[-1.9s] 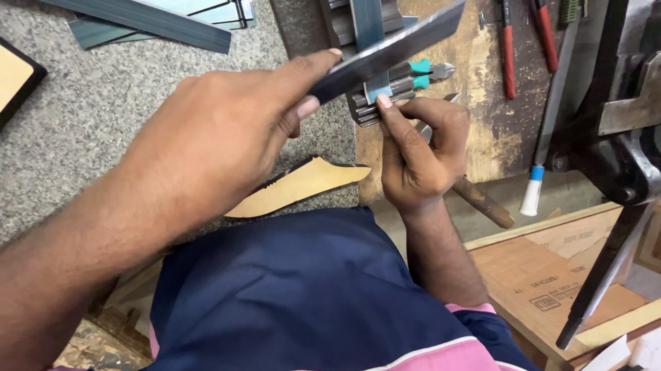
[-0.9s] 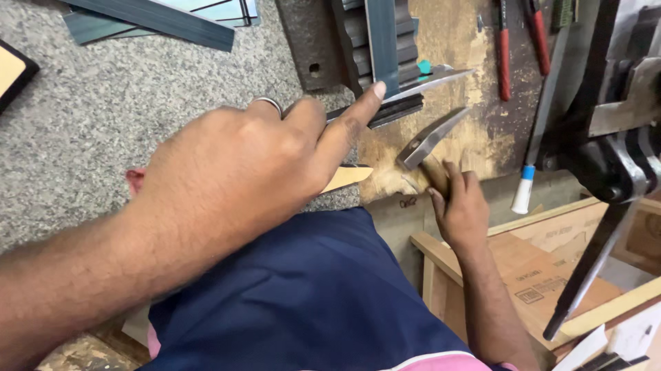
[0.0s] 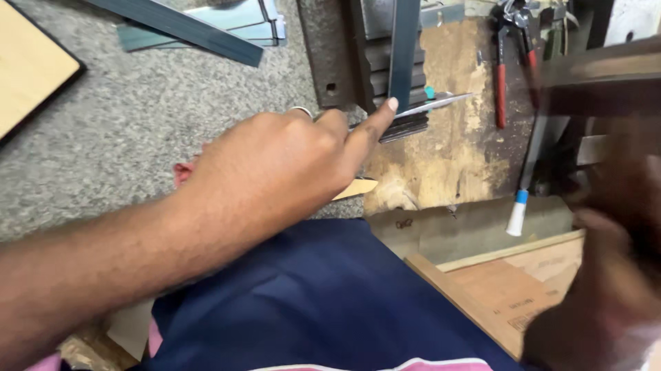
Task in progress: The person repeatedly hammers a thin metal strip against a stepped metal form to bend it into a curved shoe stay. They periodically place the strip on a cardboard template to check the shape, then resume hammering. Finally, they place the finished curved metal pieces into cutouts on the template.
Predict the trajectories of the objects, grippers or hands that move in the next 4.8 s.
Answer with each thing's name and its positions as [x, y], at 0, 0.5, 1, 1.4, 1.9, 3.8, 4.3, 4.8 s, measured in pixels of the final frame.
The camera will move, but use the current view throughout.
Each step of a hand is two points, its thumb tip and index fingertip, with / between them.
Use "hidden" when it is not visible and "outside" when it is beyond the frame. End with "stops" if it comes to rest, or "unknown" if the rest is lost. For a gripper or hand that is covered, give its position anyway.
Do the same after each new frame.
thin blue steel strip: [405, 41] [405, 41] [405, 41] [366, 132] [274, 166] hidden hidden hidden
flat steel blade with taped yellow handle: [356, 126] [271, 83] [161, 122] stops
wooden-handled hammer: [620, 134] [552, 199] [446, 176] [454, 192] stops
tan curved cardboard template: [356, 188] [356, 188] [356, 188] [323, 204] [300, 210] hidden hidden [356, 183]
long steel shear lever: [581, 287] [581, 287] [581, 287] [581, 287] [581, 287] [581, 287] [597, 298] [576, 289]
left hand: [314, 152]/[385, 94] [250, 119]/[266, 76] [347, 79]/[427, 76] [313, 122]/[332, 111] [260, 165]/[271, 149] unknown
right hand: [569, 205]/[599, 161] [518, 242]/[557, 204] [447, 190]/[463, 173] [331, 208]/[344, 165] [311, 195]/[319, 160] [495, 357]/[514, 365] [501, 357]/[511, 362] [516, 344]/[518, 346]

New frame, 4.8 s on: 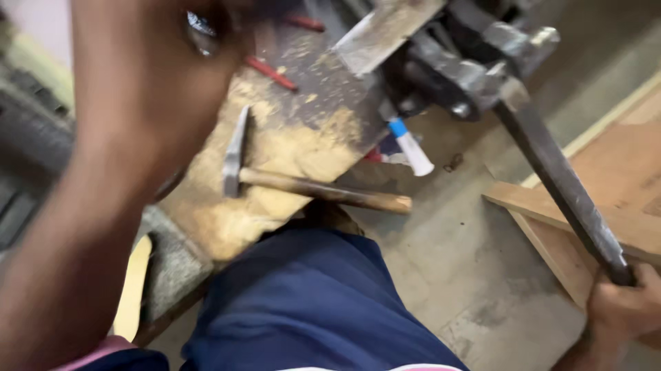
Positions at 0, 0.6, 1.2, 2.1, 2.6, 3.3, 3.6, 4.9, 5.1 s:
thin blue steel strip: hidden [89, 309] [81, 305] [53, 315] [75, 267] [20, 225] [7, 228] outside outside
flat steel blade with taped yellow handle: [20, 308] [20, 308] [20, 308] [20, 308] [20, 307] [18, 288] [75, 266] [122, 245] [125, 241]
wooden-handled hammer: [299, 187] [299, 187] [299, 187] [299, 187] [299, 187] [299, 187] [299, 187] [320, 162] [273, 228]
tan curved cardboard template: [132, 289] [132, 289] [126, 301] [140, 292] [156, 281] stops
long steel shear lever: [566, 185] [519, 205] [429, 243] stops
right hand: [609, 261]/[616, 261] [523, 177]/[532, 188] [200, 258]/[167, 240] [189, 270]/[158, 248] [219, 239]/[216, 233] [176, 211]/[180, 210] [173, 213]/[179, 212] [344, 182]/[339, 137] [293, 228]/[267, 207]

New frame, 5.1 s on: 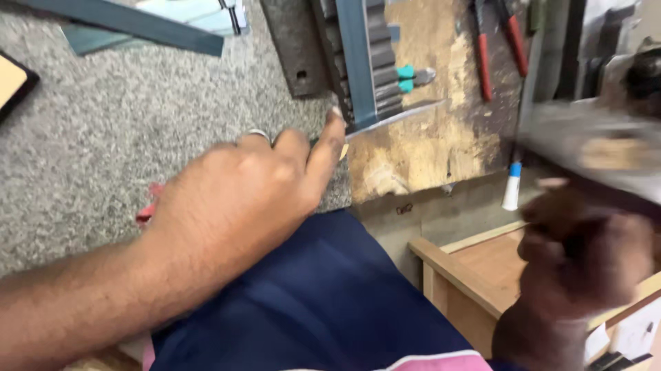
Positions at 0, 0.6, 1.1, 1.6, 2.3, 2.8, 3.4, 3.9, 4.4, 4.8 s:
thin blue steel strip: [356, 57] [356, 57] [356, 57] [356, 57] [357, 45] [348, 39] stops
flat steel blade with taped yellow handle: [349, 134] [353, 131] [352, 130] [204, 91] [265, 94] [323, 117] [345, 130] [351, 122] [314, 139] [235, 101]
wooden-handled hammer: [584, 201] [518, 172] [572, 212] [439, 184] [459, 101] [459, 101] [436, 170] [600, 260] [449, 175] [472, 200]
left hand: [282, 172]/[325, 119] [288, 172]/[334, 114] [286, 170]/[334, 116] [198, 127]/[205, 68] [264, 130]/[261, 71] [280, 151]/[316, 100] [262, 170]/[321, 113] [271, 165]/[337, 103] [269, 169]/[337, 117] [209, 154]/[223, 112]
right hand: [507, 204]/[533, 182] [501, 205]/[530, 184] [478, 210]/[493, 181] [428, 206]/[450, 172] [367, 126]/[374, 116] [370, 136]/[366, 123] [430, 199]/[450, 170] [513, 230]/[548, 195] [474, 229]/[495, 191] [449, 236]/[475, 199]

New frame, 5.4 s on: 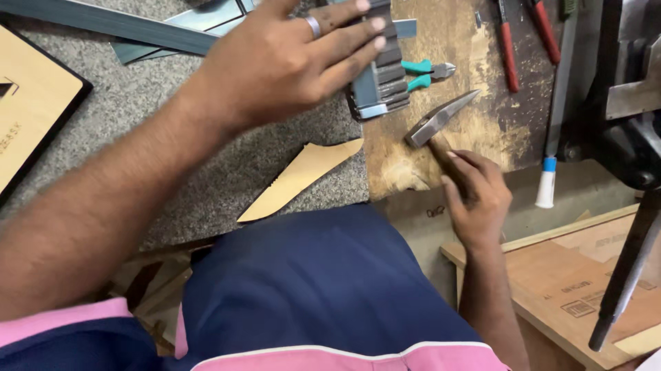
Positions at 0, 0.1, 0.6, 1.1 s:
thin blue steel strip: [362, 72] [335, 69] [270, 139] [284, 167]
flat steel blade with taped yellow handle: [217, 115] [211, 118] [184, 129] [184, 129]
left hand: [338, 59]/[369, 41] [324, 65]/[351, 50] [260, 157]/[272, 125] [277, 185]/[292, 159]
right hand: [445, 178]/[453, 156] [424, 180]/[431, 156] [334, 190]/[332, 171] [331, 194]/[329, 176]

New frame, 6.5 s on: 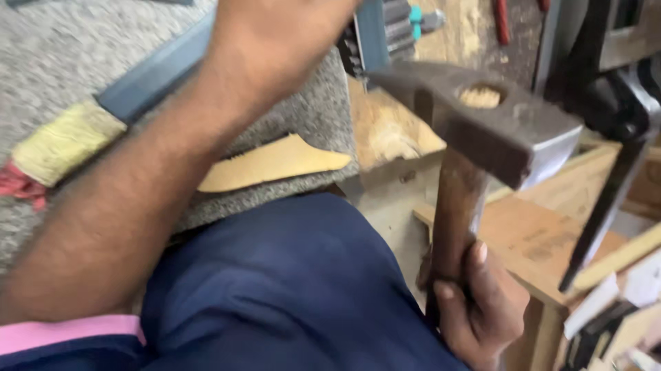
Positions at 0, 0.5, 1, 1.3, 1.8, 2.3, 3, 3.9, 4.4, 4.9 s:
thin blue steel strip: hidden hidden [373, 63] [302, 113] [315, 186] [555, 65] [371, 6] outside stops
flat steel blade with taped yellow handle: [122, 101] [122, 101] [122, 101] [122, 101] [122, 101] [134, 107] [202, 99] [349, 84] [357, 89] [319, 101]
wooden-handled hammer: [460, 191] [541, 219] [510, 162] [435, 132] [434, 120] [434, 120] [434, 120] [434, 120] [424, 112] [534, 141]
right hand: [447, 272]/[478, 239] [475, 287]/[476, 250] [478, 227]/[521, 188] [440, 176]/[450, 146] [381, 189]/[398, 180] [561, 94]/[571, 93] [374, 86]/[374, 92] [393, 97]/[404, 91] [419, 143]/[439, 102] [530, 198]/[588, 159]

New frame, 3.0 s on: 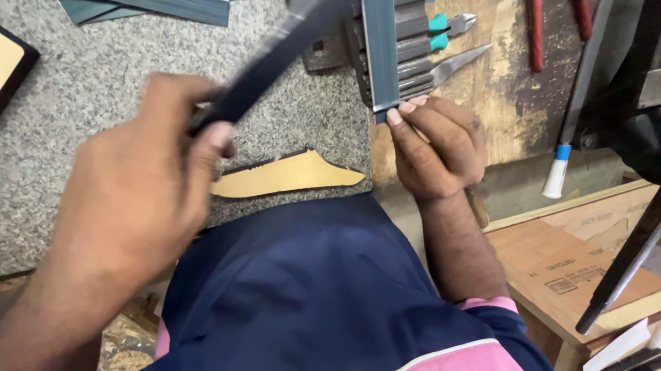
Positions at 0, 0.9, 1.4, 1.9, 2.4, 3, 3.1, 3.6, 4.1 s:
thin blue steel strip: [381, 46] [380, 26] stops
flat steel blade with taped yellow handle: [222, 111] [361, 110] [369, 115] [331, 123] [337, 121] [335, 124] [333, 124] [254, 118] [134, 92]
wooden-handled hammer: [449, 88] [449, 88] [445, 132] [554, 177] outside [515, 162] [639, 179] [536, 186] [460, 146]
left hand: [226, 130]/[206, 102] [280, 155]/[337, 90] [282, 158]/[350, 98] [287, 152]/[355, 93] [299, 150]/[362, 88] [290, 147]/[359, 89] [294, 152]/[355, 94] [236, 127]/[257, 89] [332, 53]/[395, 41]
right hand: [391, 108]/[389, 115] [410, 119]/[420, 115] [439, 161]/[463, 122] [545, 235]/[610, 203] [531, 221]/[574, 199] [526, 224]/[555, 199] [541, 231]/[573, 212] [494, 224]/[548, 177] [466, 172]/[481, 152]

